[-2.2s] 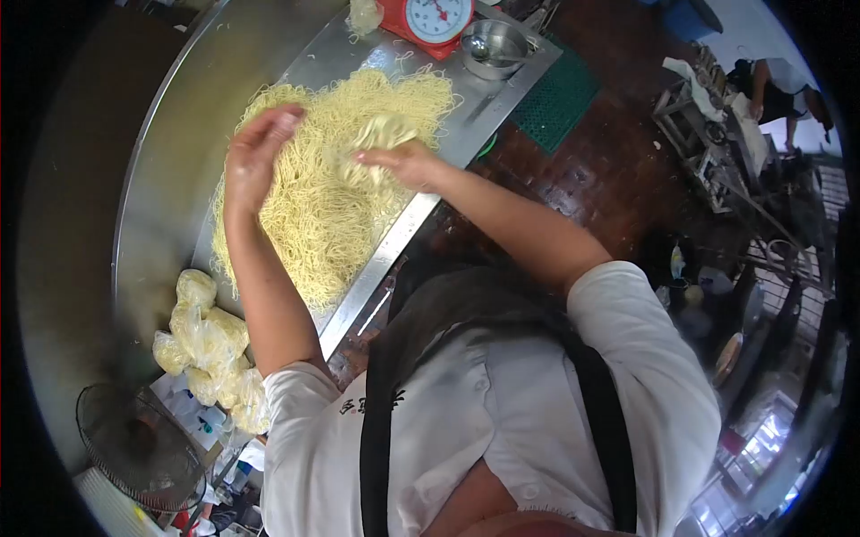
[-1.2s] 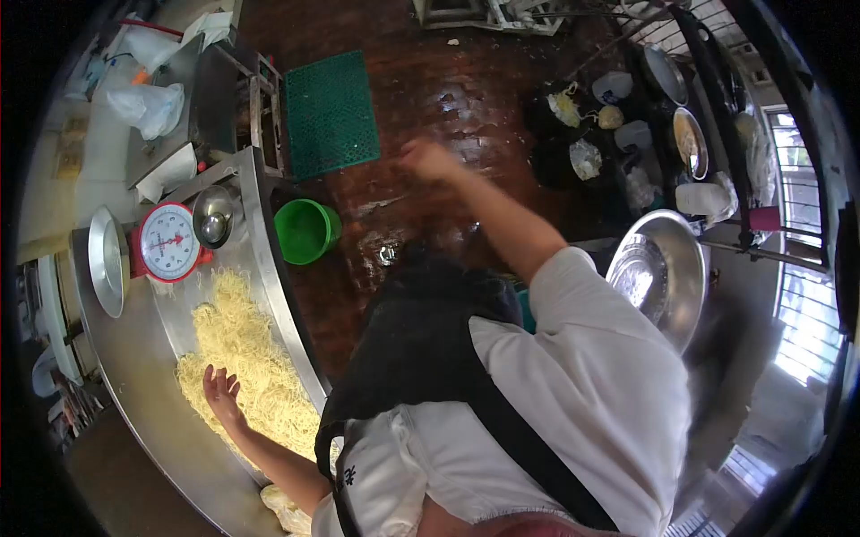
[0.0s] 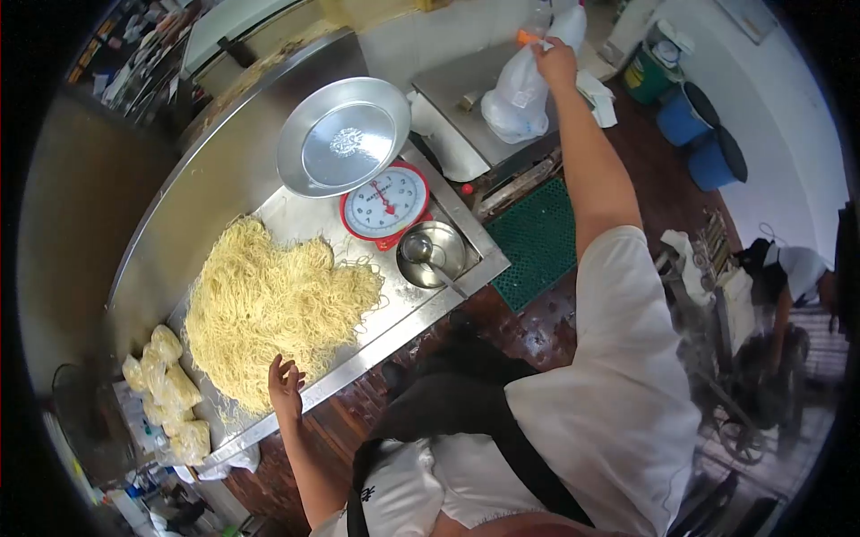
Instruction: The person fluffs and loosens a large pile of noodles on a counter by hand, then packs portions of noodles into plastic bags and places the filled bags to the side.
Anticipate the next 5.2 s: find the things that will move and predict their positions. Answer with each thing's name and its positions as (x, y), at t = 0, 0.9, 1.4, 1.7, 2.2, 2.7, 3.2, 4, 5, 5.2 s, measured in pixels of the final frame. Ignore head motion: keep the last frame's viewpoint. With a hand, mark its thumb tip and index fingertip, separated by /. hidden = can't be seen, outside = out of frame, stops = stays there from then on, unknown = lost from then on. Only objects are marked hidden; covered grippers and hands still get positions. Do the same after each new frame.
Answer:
clear plastic bag: hidden (218, 407) (226, 435) (221, 473) (205, 449) (146, 336) (142, 365) (195, 387) (182, 393) (164, 404)
portion of yellow noodles: hidden hidden hidden hidden (216, 346) (116, 360) (157, 364) (196, 390) hidden hidden
left hand: (293, 367)/(280, 355) (199, 435)/(220, 408) (228, 443)/(225, 434) (204, 473)/(207, 476) (187, 442)/(190, 444) (136, 350)/(136, 355) (162, 396)/(159, 393) (201, 396)/(189, 385) (191, 403)/(184, 395) (167, 415)/(160, 402)
right hand: (532, 44)/(545, 42) (245, 412)/(252, 412) (233, 445)/(230, 436) (192, 362)/(177, 349) (216, 346)/(207, 339) (98, 346)/(89, 330) (147, 367)/(146, 353) (212, 387)/(200, 372) (206, 329)/(204, 320) (204, 363)/(197, 367)

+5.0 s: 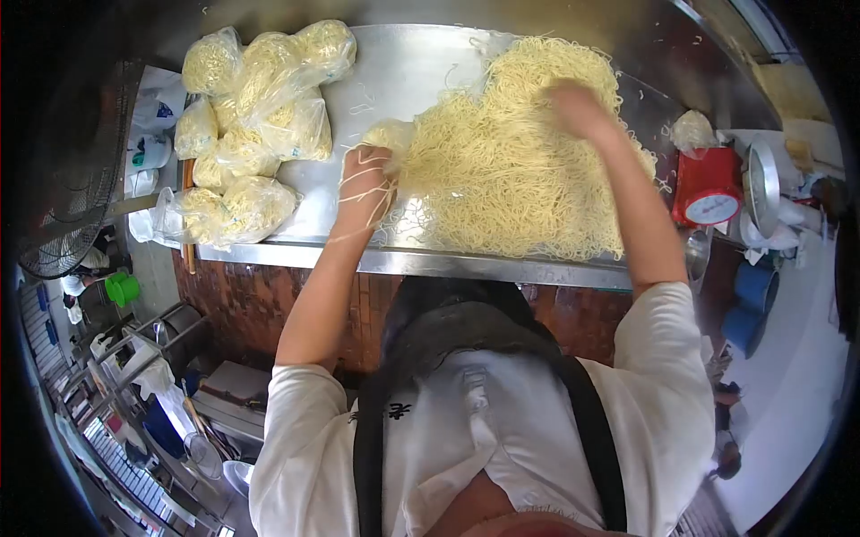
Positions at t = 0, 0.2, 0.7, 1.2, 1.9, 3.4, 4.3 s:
clear plastic bag: (390, 145) (402, 151) (398, 153) (395, 155) (426, 178) (405, 159) (413, 189)
portion of yellow noodles: hidden hidden hidden (393, 158) hidden hidden (410, 186)
left hand: (393, 173)/(393, 152) (386, 175)/(383, 138) (471, 127)/(463, 93) (418, 173)/(411, 172) (436, 172)/(431, 150) (384, 155)/(394, 162) (388, 160)/(382, 154)
right hand: (556, 120)/(548, 104) (469, 136)/(435, 127) (506, 127)/(491, 115) (432, 165)/(413, 148) (474, 174)/(466, 137) (410, 176)/(399, 158) (459, 188)/(449, 163)

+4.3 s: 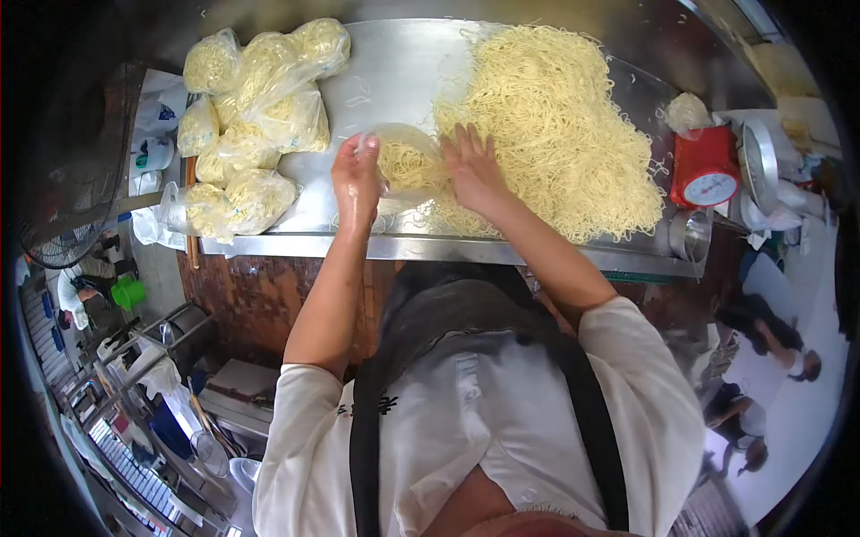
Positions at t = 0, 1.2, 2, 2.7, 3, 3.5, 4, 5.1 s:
clear plastic bag: (403, 166) (381, 191) (793, 187) (793, 201) (791, 203) (795, 245) (647, 255) (639, 249)
portion of yellow noodles: (403, 166) (378, 185) (791, 195) (789, 204) (788, 203) (796, 246) (643, 261) (631, 259)
left hand: (380, 142)/(375, 138) (347, 178)/(357, 178) (805, 143)/(799, 143) (808, 173)/(797, 156) (805, 171)/(794, 161) (805, 222)/(796, 217) (636, 224)/(634, 226) (611, 231)/(607, 235)
right hand: (452, 169)/(441, 146) (388, 181)/(380, 133) (815, 197)/(819, 188) (814, 222)/(817, 220) (813, 224)/(813, 222) (802, 262)/(806, 251) (665, 250)/(665, 232) (770, 134)/(768, 99)

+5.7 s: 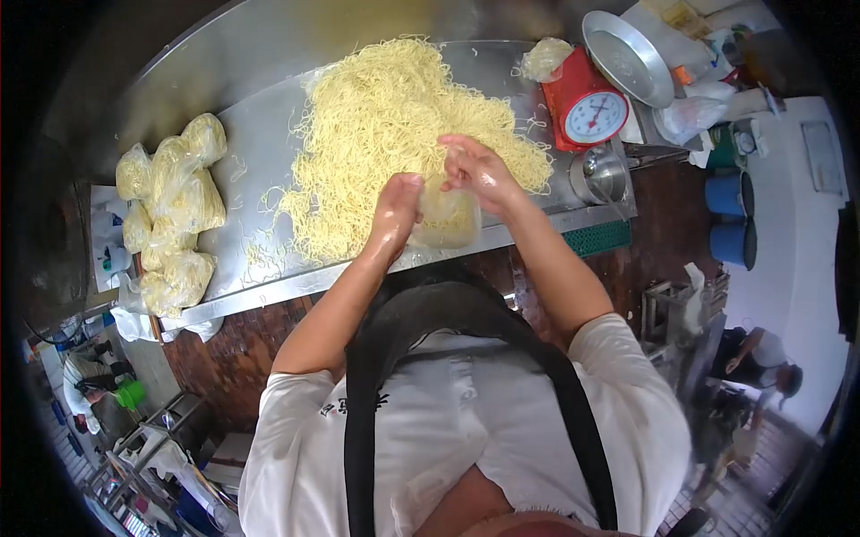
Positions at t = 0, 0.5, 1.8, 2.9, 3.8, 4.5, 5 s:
clear plastic bag: (446, 208) (456, 213) (439, 213) (642, 52) (599, 38) (167, 125) (167, 125)
portion of yellow noodles: (446, 215) (456, 218) (437, 216) (641, 60) (590, 52) (167, 129) (167, 129)
left hand: (423, 180)/(427, 185) (448, 224)/(443, 216) (428, 221)/(428, 193) outside outside (258, 92)/(240, 71) (528, 196)/(524, 187)
right hand: (451, 150)/(435, 144) (440, 9)/outside (469, 204)/(460, 172) (623, 207)/(624, 193) (567, 200)/(562, 190) (480, 202)/(475, 191) (711, 138)/(713, 137)

